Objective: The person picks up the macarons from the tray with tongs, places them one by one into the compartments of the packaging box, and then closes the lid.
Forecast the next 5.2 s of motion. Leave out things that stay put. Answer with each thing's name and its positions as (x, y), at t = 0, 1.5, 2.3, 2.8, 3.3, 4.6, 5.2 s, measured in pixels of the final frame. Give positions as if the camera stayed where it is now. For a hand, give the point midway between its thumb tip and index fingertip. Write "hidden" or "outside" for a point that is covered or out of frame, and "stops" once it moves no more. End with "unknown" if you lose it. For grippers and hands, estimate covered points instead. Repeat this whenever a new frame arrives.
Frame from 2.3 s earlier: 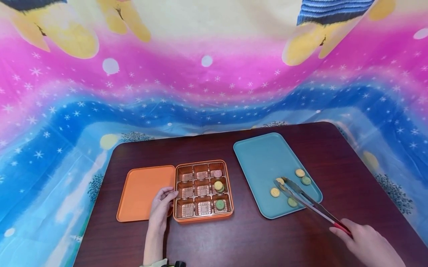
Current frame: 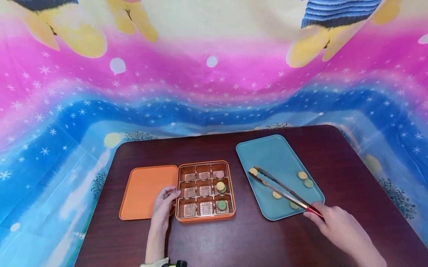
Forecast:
metal tongs with red handle: (284, 190) (270, 192) (263, 193) (259, 194) (251, 196) (235, 201) (236, 201)
yellow macaron: (253, 172) (239, 174) (231, 176) (227, 177) (219, 181) (204, 189) (204, 189)
right hand: (312, 218) (299, 217) (292, 216) (288, 217) (279, 218) (265, 221) (265, 222)

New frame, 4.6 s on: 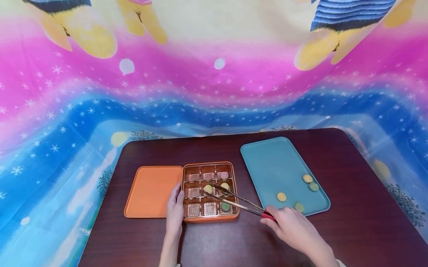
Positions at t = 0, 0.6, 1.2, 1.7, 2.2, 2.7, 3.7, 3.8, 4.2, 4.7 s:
metal tongs with red handle: (239, 202) (240, 202) (253, 197) (277, 192) (293, 197) (303, 211) (298, 197) (295, 195) (279, 186) (267, 181)
yellow macaron: (282, 197) (282, 197) (282, 197) (282, 197) (282, 197) (282, 197) (279, 181) (276, 178) (260, 170) (248, 167)
right hand: (269, 224) (269, 224) (280, 221) (301, 220) (317, 227) (328, 241) (322, 228) (319, 225) (304, 215) (294, 209)

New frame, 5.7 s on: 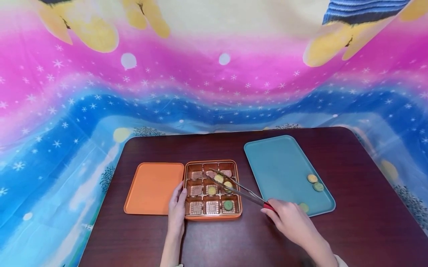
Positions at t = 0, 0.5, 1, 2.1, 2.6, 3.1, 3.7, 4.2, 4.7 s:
metal tongs with red handle: (240, 189) (229, 194) (223, 196) (228, 178) (228, 177) (248, 168) (262, 174) (282, 175) (298, 178)
yellow macaron: (219, 179) (208, 185) (201, 188) (209, 170) stops
right hand: (269, 214) (259, 217) (251, 217) (252, 201) (253, 200) (270, 195) (284, 202) (304, 205) (319, 211)

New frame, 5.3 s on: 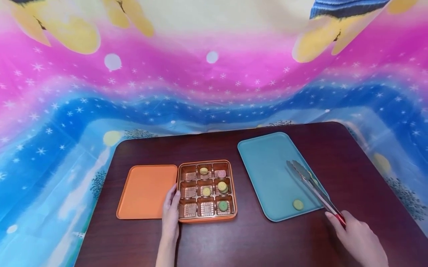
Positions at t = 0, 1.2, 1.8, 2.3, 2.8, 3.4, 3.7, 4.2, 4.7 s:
metal tongs with red handle: (315, 191) (325, 196) (317, 190) (309, 187) (298, 184) (283, 181) (276, 179) (266, 177) (256, 178)
green macaron: (312, 182) (313, 181) (308, 177) (300, 174) (286, 171) (270, 168) (264, 167) (253, 165) (243, 169)
yellow macaron: (306, 175) (306, 175) (303, 171) (297, 171) stops
right hand: (337, 220) (346, 227) (339, 222) (331, 219) (320, 215) (306, 212) (300, 209) (290, 206) (283, 208)

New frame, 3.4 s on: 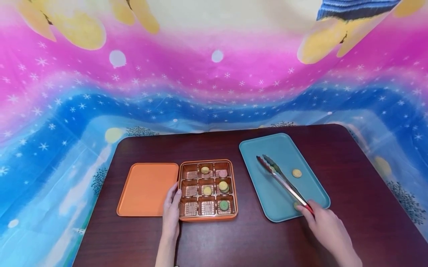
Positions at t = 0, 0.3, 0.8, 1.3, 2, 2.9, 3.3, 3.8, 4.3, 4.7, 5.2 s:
metal tongs with red handle: (284, 182) (277, 180) (267, 177) (258, 178) (244, 186) (229, 197) (225, 201) (223, 204) stops
green macaron: (272, 169) (265, 168) (254, 166) (245, 169) (229, 177) (214, 189) (210, 193) (209, 196) (207, 199) (207, 200) (207, 206)
right hand: (307, 213) (301, 210) (291, 207) (284, 209) (270, 214) (257, 222) (254, 226) (253, 228) (252, 231) stops

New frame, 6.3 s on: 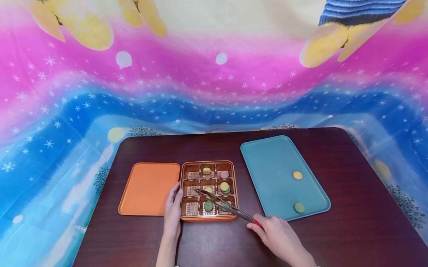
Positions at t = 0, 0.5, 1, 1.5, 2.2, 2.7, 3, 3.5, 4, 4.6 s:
metal tongs with red handle: (227, 206) (236, 202) (246, 197) (272, 188) (284, 188) (292, 191) (300, 194) (307, 197) (311, 198) (318, 197)
right hand: (255, 230) (261, 227) (272, 225) (295, 219) (302, 215) (312, 218) (319, 221) (327, 225) (331, 225) (337, 225)

